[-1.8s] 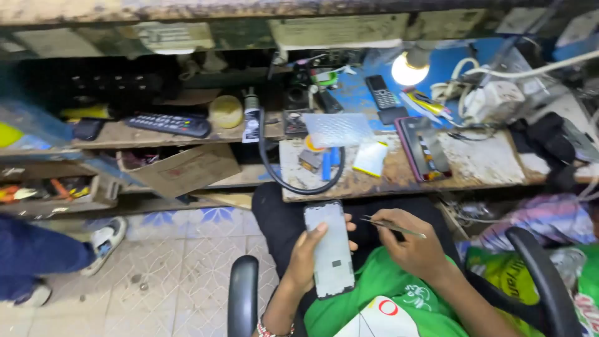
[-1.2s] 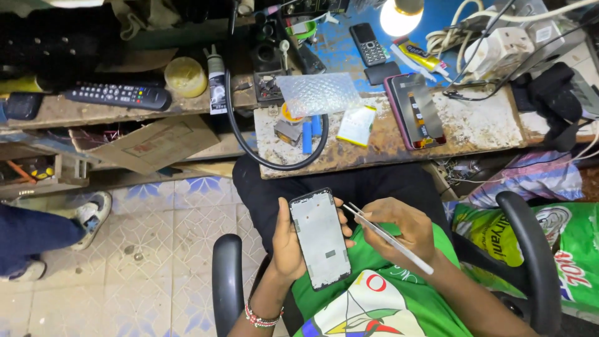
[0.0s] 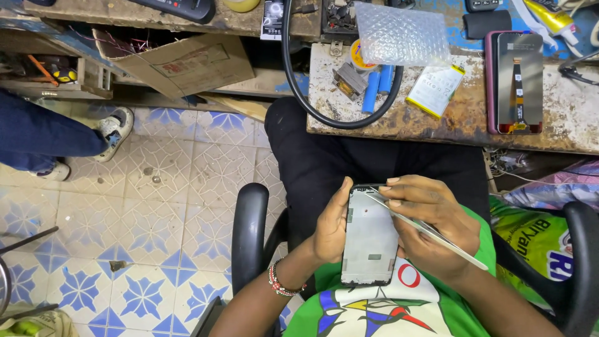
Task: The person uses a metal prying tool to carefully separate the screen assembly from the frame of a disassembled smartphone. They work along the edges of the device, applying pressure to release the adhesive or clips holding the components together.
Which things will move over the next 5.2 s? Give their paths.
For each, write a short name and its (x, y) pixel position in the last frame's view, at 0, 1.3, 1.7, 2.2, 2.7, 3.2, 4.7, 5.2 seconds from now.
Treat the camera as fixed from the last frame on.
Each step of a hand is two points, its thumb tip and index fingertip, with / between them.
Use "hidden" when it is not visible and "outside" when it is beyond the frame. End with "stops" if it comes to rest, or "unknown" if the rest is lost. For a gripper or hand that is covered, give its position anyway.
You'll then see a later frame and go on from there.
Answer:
smartphone frame with gray metal plate: (371, 235) (378, 261) (379, 262) (377, 263) (378, 263) (379, 255) (376, 248) (376, 260)
metal tweezers used for prying: (428, 231) (447, 251) (448, 249) (447, 249) (437, 246) (429, 244) (425, 265) (446, 285)
left hand: (346, 181)/(392, 202) (356, 213)/(367, 228) (372, 246)/(355, 212) (373, 250)/(354, 214) (367, 246)/(359, 216) (362, 233)/(362, 211) (353, 191)/(383, 225) (347, 197)/(399, 218)
right hand: (389, 206)/(392, 209) (394, 218)/(405, 220) (395, 219)/(406, 218) (393, 220)/(404, 218) (386, 229)/(391, 225) (409, 218)/(391, 214) (399, 251)/(403, 246) (401, 257)/(402, 248)

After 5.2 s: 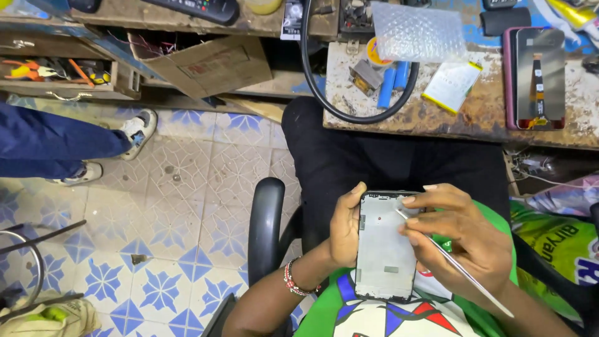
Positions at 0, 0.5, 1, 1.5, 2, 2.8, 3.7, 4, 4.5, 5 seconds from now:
metal tweezers used for prying: (455, 262) (445, 242) (449, 238) (442, 239) (449, 244) (455, 247) (452, 247) (453, 258) (438, 238) (424, 219)
left hand: (360, 185)/(410, 205) (372, 214)/(372, 190) (368, 191)/(401, 219) (373, 195)/(373, 226) (373, 201)/(371, 222) (374, 203)/(370, 221) (375, 200)/(371, 218) (376, 198)/(377, 223) (381, 216)/(386, 207) (380, 189)/(412, 223)
right hand: (411, 236)/(412, 227) (401, 231)/(406, 222) (405, 222)/(411, 216) (400, 227)/(400, 220) (408, 227)/(411, 221) (411, 229)/(414, 223) (454, 243)/(417, 221) (410, 239)/(411, 221) (410, 236)/(409, 215) (394, 206)/(394, 198)

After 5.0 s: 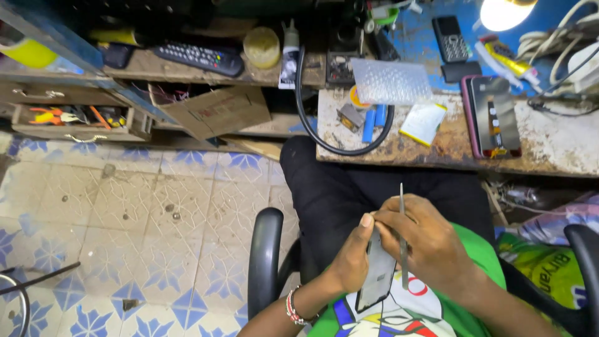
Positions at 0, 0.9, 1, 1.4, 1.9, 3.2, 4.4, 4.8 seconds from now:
smartphone frame with gray metal plate: (378, 265) (371, 255) (370, 253) (374, 263) (375, 263) (373, 261) (376, 267) (379, 269)
left hand: (366, 212)/(396, 243) (371, 218)/(382, 198) (370, 216)/(383, 200) (369, 207)/(400, 241) (369, 203)/(403, 249) (367, 199)/(408, 245) (372, 205)/(405, 255) (377, 205)/(407, 252)
right hand: (377, 226)/(377, 218) (377, 215)/(378, 210) (378, 211)/(379, 206) (381, 219)/(381, 216) (387, 215)/(384, 215) (378, 223)/(384, 206) (401, 207)/(392, 212) (399, 209)/(391, 210)

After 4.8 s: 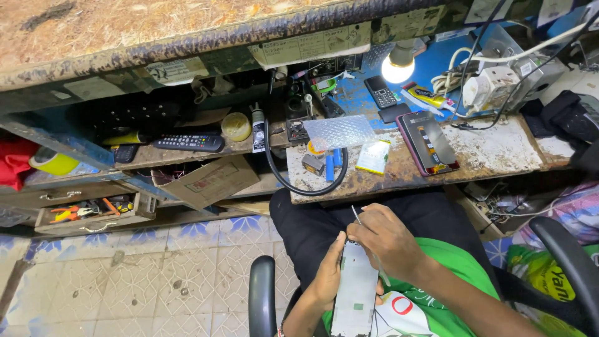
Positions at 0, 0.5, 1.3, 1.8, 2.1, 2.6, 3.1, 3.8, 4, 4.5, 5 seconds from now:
metal tweezers used for prying: (372, 245) (378, 241) (397, 256) (373, 248) (371, 247) (371, 249) (364, 244) (385, 253) (377, 257) stops
left hand: (343, 232)/(378, 269) (340, 231)/(382, 274) (333, 232)/(368, 254) (333, 232)/(353, 254) (335, 234)/(348, 255) (339, 242)/(354, 260) (343, 239)/(369, 267) (338, 236)/(360, 268) (337, 236)/(354, 262) (338, 237)/(344, 263) (337, 234)/(352, 263)
right hand: (356, 230)/(350, 233) (364, 233)/(364, 236) (377, 245)/(373, 222) (343, 248)/(340, 240) (340, 248)/(339, 237) (342, 246)/(338, 241) (338, 246)/(335, 229) (362, 246)/(362, 224) (348, 254)/(344, 244) (345, 249)/(341, 240) (345, 250)/(342, 245)

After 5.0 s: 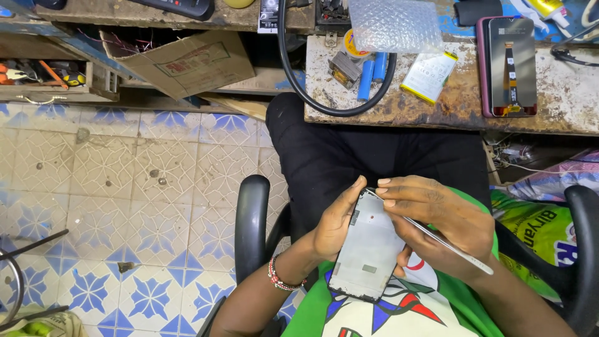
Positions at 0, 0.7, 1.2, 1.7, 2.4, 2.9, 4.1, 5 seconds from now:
smartphone frame with gray metal plate: (368, 244) (368, 244) (369, 244) (368, 244) (362, 221) (356, 216) (368, 235) (365, 231)
metal tweezers used for prying: (431, 234) (430, 237) (427, 237) (431, 234) (456, 216) (478, 223) (413, 226) (409, 232)
left hand: (362, 177)/(380, 221) (361, 178)/(373, 217) (362, 178)/(372, 218) (362, 178)/(371, 218) (326, 163)/(399, 169) (313, 166)/(390, 152) (346, 176)/(355, 211) (346, 173)/(363, 200)
right hand: (387, 214)/(384, 208) (386, 218)/(387, 207) (387, 216)/(385, 206) (391, 209)/(384, 208) (417, 194)/(418, 185) (429, 197)/(437, 193) (384, 219)/(371, 210) (376, 220)/(365, 217)

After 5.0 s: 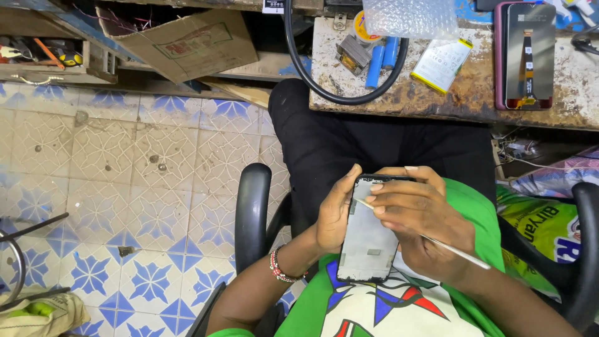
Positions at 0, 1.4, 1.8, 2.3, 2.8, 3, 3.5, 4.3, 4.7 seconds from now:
smartphone frame with gray metal plate: (373, 228) (376, 224) (374, 225) (373, 223) (370, 220) (370, 221) (368, 215) stops
metal tweezers used for prying: (424, 235) (394, 227) (389, 235) (384, 238) (381, 249) (375, 250) (382, 246) (385, 237) (384, 229)
left hand: (355, 168)/(372, 197) (353, 162)/(415, 171) (351, 165)/(414, 172) (335, 191)/(366, 165) (341, 159)/(406, 166) (341, 160)/(409, 167) (348, 192)/(336, 169) (328, 165)/(386, 152) (335, 166)/(394, 154)
right hand: (389, 221)/(377, 217) (368, 207)/(365, 187) (368, 205)/(356, 196) (369, 202)/(358, 187) (363, 222)/(353, 200) (378, 209)/(351, 200) (363, 220)/(351, 201) (361, 217)/(346, 209) (367, 207)/(358, 179)

